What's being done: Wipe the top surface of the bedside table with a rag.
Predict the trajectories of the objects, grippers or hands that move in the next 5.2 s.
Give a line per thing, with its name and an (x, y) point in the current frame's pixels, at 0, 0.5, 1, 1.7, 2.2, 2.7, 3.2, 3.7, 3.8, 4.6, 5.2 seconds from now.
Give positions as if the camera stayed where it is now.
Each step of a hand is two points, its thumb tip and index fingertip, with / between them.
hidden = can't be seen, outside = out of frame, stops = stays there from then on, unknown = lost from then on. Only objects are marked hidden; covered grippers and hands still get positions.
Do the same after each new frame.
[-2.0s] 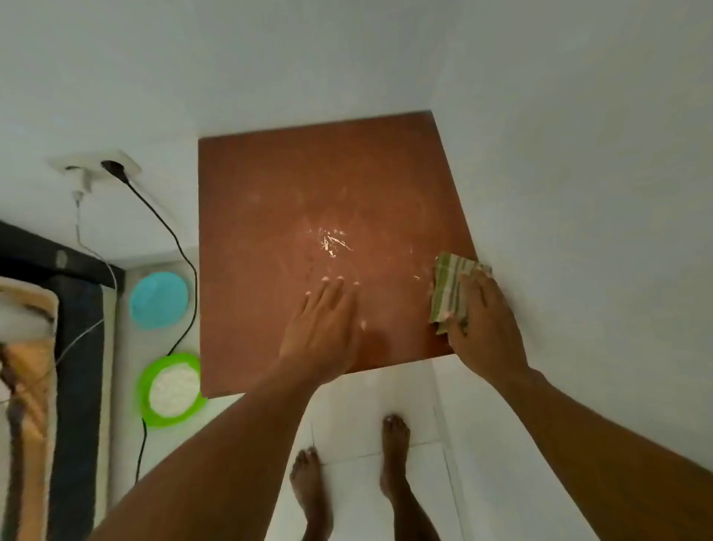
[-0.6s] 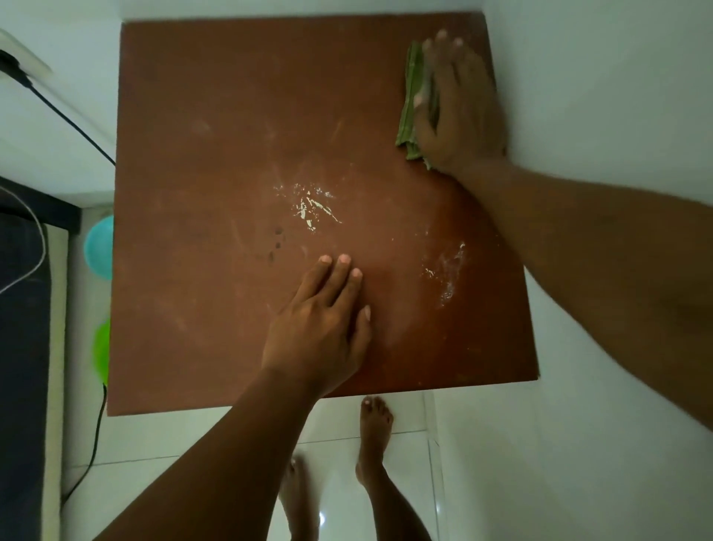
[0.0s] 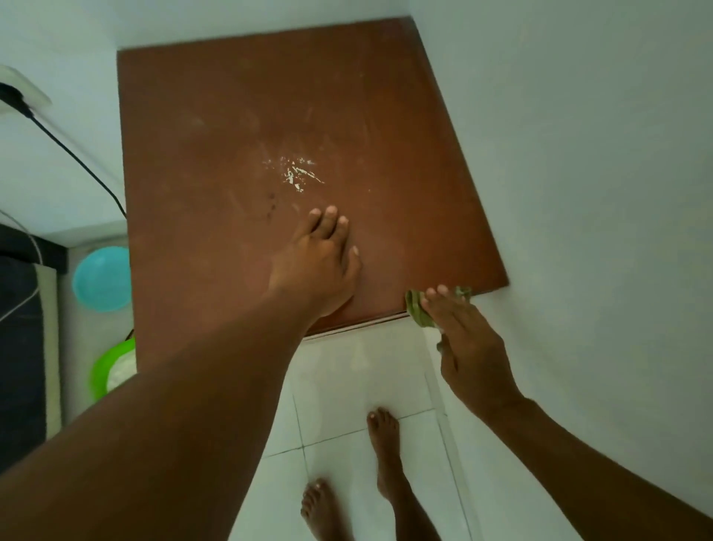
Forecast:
green striped rag: (429, 307) (403, 58) (367, 38) (445, 232) (408, 192) (339, 54) (331, 52) (383, 246) (381, 279) (365, 40) (359, 113)
left hand: (352, 245)/(340, 214) (359, 225)/(339, 235) (379, 225)/(346, 228) (382, 234)/(340, 222) (307, 200)/(288, 216) (282, 187)/(243, 174) (291, 191)/(241, 172) (292, 194)/(241, 176) (288, 198)/(240, 175) (279, 140)/(248, 116) (282, 138)/(248, 119)
right hand: (446, 325)/(432, 295) (426, 74)/(409, 45) (363, 38)/(368, 3) (445, 245)/(460, 208) (423, 194)/(413, 172) (336, 20)/(341, 21) (321, 67)/(331, 30) (390, 266)/(384, 228) (398, 296)/(384, 265) (357, 2)/(362, 10) (349, 124)/(371, 88)

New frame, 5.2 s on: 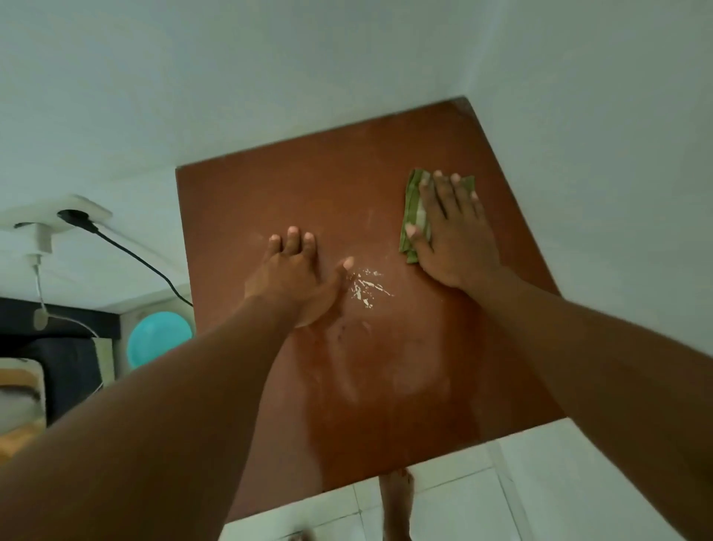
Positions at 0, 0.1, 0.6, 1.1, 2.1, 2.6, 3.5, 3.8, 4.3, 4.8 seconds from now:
green striped rag: (421, 212) (424, 260) (432, 423) (361, 127) (396, 368) (426, 429) (304, 166) (328, 253) (379, 455) (281, 191)
left hand: (350, 259)/(307, 229) (349, 260)/(307, 229) (342, 268)/(307, 232) (332, 265)/(308, 230) (328, 264)/(308, 232) (284, 333)/(270, 284) (277, 321)/(268, 278) (278, 320)/(271, 280) (280, 320)/(273, 279) (245, 295)/(242, 258)
right hand: (413, 226)/(431, 183) (415, 272)/(435, 225) (458, 476)/(446, 426) (366, 133)/(371, 121) (395, 381)/(392, 335) (448, 455)/(432, 414) (298, 183)/(300, 147) (321, 273)/(321, 231) (408, 502)/(377, 460) (288, 202)/(289, 185)

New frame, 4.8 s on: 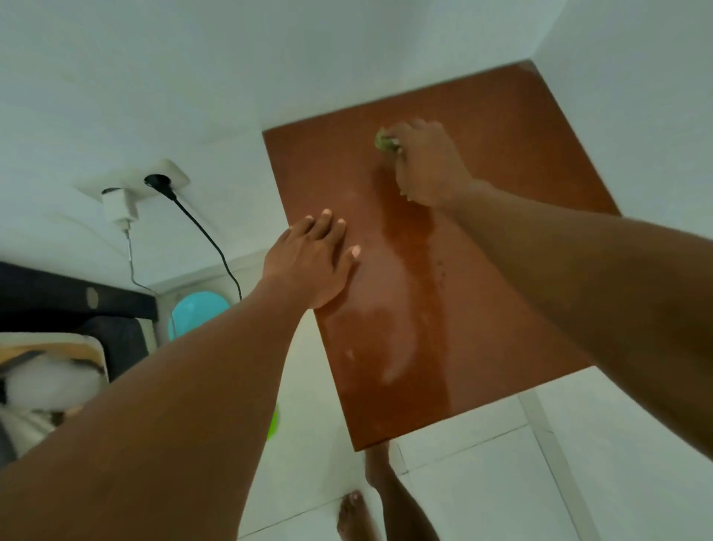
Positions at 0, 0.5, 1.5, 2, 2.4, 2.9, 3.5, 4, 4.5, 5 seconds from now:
green striped rag: (388, 145) (346, 138) (421, 400) (316, 131) (323, 159) (369, 337) (347, 255) (272, 155) (296, 194) (339, 332)
left hand: (357, 244)/(340, 214) (350, 253)/(338, 216) (336, 273)/(323, 238) (306, 270)/(300, 236) (314, 268)/(299, 234) (324, 280)/(299, 241) (307, 305)/(293, 262) (316, 292)/(299, 256) (322, 294)/(297, 254) (323, 377)/(315, 319)
right hand: (402, 153)/(388, 142) (348, 143)/(345, 115) (439, 422)/(422, 387) (323, 133)/(309, 110) (317, 173)/(319, 138) (368, 355)/(361, 312) (355, 255)/(348, 237) (276, 169)/(270, 140) (300, 210)/(293, 172) (344, 348)/(334, 304)

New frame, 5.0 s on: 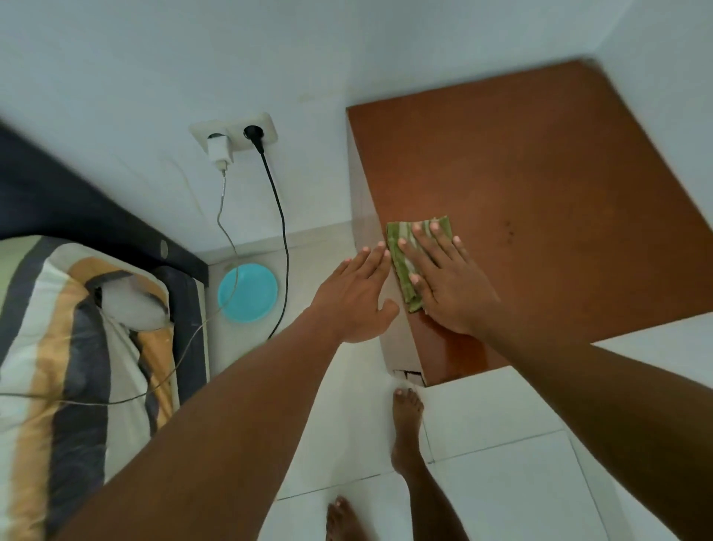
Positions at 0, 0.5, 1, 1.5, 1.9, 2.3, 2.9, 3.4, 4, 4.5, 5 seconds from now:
green striped rag: (410, 259) (430, 351) (398, 157) (382, 161) (359, 124) (405, 215) (469, 344) (382, 140) (377, 156) (421, 310) (462, 317)
left hand: (393, 298)/(387, 249) (401, 280)/(387, 238) (395, 270)/(382, 230) (391, 255)/(384, 220) (388, 251)/(385, 219) (389, 246)/(387, 221) (406, 245)/(390, 221) (395, 242)/(389, 221) (391, 241)/(389, 222) (389, 245)/(389, 223) (393, 241)/(391, 220)
right hand: (416, 271)/(407, 236) (475, 387)/(432, 353) (416, 176)/(398, 145) (387, 160)/(379, 136) (357, 127)/(352, 102) (409, 218)/(398, 188) (488, 361)/(463, 325) (391, 139)/(379, 121) (372, 166)/(369, 137) (425, 319)/(411, 286) (476, 328)/(458, 292)

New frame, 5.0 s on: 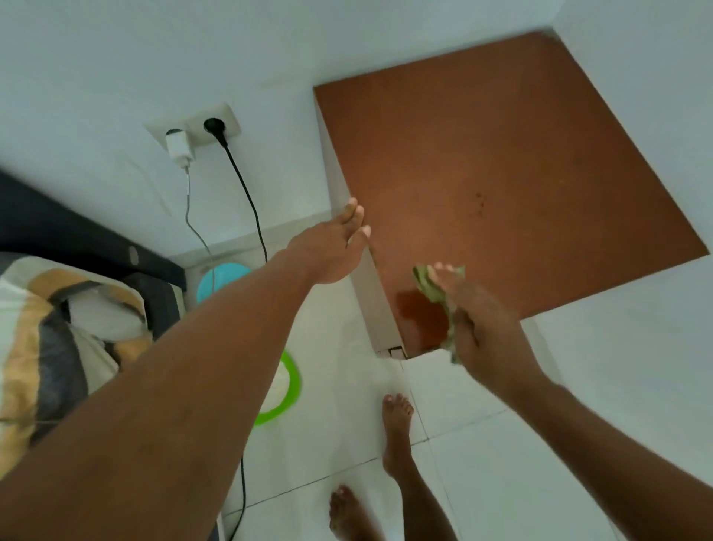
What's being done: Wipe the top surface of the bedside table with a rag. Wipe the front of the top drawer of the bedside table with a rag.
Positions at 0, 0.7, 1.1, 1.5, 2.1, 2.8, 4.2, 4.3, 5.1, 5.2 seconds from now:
green striped rag: (439, 297) (338, 128) (374, 188) (403, 321) (477, 245) (370, 82) (472, 275) (466, 283) (461, 324) (472, 333)
left hand: (367, 228)/(364, 208) (354, 233)/(360, 207) (354, 234)/(364, 206) (357, 235)/(365, 210) (399, 226)/(384, 194) (397, 208)/(378, 193) (434, 339)/(416, 291) (432, 337)/(415, 291) (437, 369)/(419, 306) (435, 381)/(420, 327)
right hand: (454, 307)/(434, 272) (330, 134)/(329, 108) (371, 195)/(364, 166) (408, 330)/(387, 300) (477, 208)/(470, 205) (372, 100)/(363, 74) (495, 295)/(483, 266) (471, 306)/(468, 278) (465, 327)/(474, 292) (481, 336)/(487, 314)

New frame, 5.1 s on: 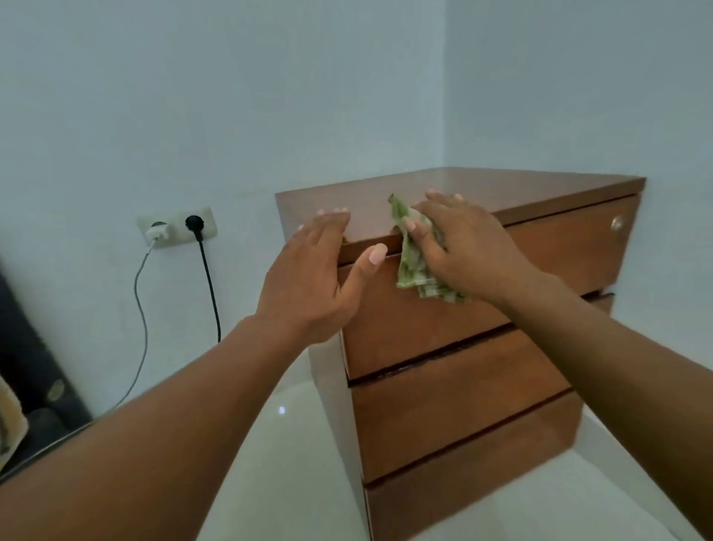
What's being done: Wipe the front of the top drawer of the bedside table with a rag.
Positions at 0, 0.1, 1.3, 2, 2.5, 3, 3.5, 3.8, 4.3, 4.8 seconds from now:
green striped rag: (417, 257) (429, 250) (483, 300) (439, 261) (361, 306) (398, 291) (422, 281) (445, 277) (532, 252) (613, 228)
wooden top drawer with lock: (507, 273) (507, 273) (515, 263) (535, 282) (528, 282) (524, 282) (518, 275) (518, 273) (495, 275) (454, 291)
left hand: (376, 246)/(347, 213) (383, 276)/(347, 218) (465, 301)/(390, 228) (382, 324)/(354, 258) (388, 345)/(364, 273) (406, 309)/(369, 244) (422, 314)/(387, 256) (438, 307)/(400, 256) (525, 278)/(473, 240) (592, 245)/(527, 222)
right hand: (407, 220)/(412, 211) (429, 224)/(433, 218) (494, 266)/(479, 259) (455, 242)/(448, 215) (370, 287)/(359, 256) (415, 270)/(405, 248) (438, 260)/(431, 237) (463, 253)/(456, 235) (552, 228)/(547, 212) (637, 201)/(624, 193)

